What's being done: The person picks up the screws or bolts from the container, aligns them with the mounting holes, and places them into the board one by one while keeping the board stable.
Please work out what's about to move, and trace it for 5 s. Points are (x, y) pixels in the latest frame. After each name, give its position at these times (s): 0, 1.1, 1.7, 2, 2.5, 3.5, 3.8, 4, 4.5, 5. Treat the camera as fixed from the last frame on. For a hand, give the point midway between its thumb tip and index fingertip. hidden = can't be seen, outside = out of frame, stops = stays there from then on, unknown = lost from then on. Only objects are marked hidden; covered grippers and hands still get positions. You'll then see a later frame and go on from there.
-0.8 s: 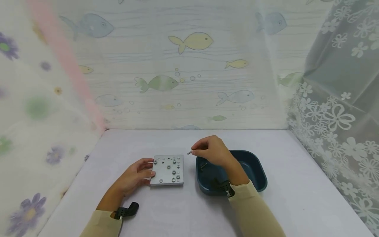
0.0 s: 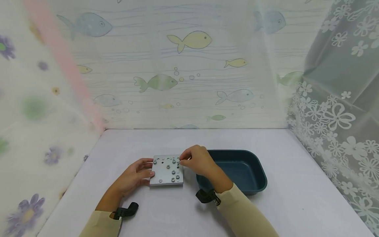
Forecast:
right hand: (178, 161) (175, 166) (175, 167) (175, 166) (177, 162) (198, 158) (201, 164) (201, 166) (202, 169) (206, 168)

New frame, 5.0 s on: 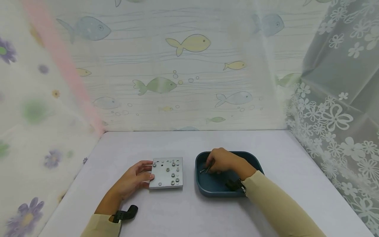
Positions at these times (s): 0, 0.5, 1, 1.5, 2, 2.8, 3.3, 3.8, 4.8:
long thin silver screw: (207, 168) (209, 169) (210, 169) (207, 163) (202, 154) (186, 150) (180, 156) (179, 160) (178, 161)
right hand: (206, 170) (211, 169) (212, 168) (211, 163) (204, 155) (187, 150) (182, 156) (180, 158) (178, 161)

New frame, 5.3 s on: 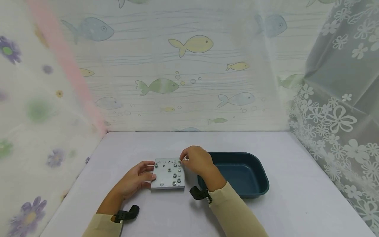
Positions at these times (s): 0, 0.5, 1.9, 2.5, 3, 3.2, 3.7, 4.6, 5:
short silver screw: (204, 173) (204, 173) (204, 173) (204, 173) (206, 175) (206, 175) (206, 170) (197, 156) (187, 153)
right hand: (179, 162) (179, 161) (199, 165) (202, 173) (204, 175) (204, 175) (204, 170) (195, 157) (186, 153)

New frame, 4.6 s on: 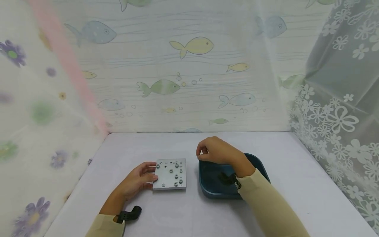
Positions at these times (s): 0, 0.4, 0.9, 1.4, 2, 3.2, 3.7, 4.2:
short silver screw: (198, 157) (188, 153) (173, 154) (161, 160) (164, 163) stops
right hand: (196, 157) (187, 154) (172, 154) (160, 159) (163, 161) stops

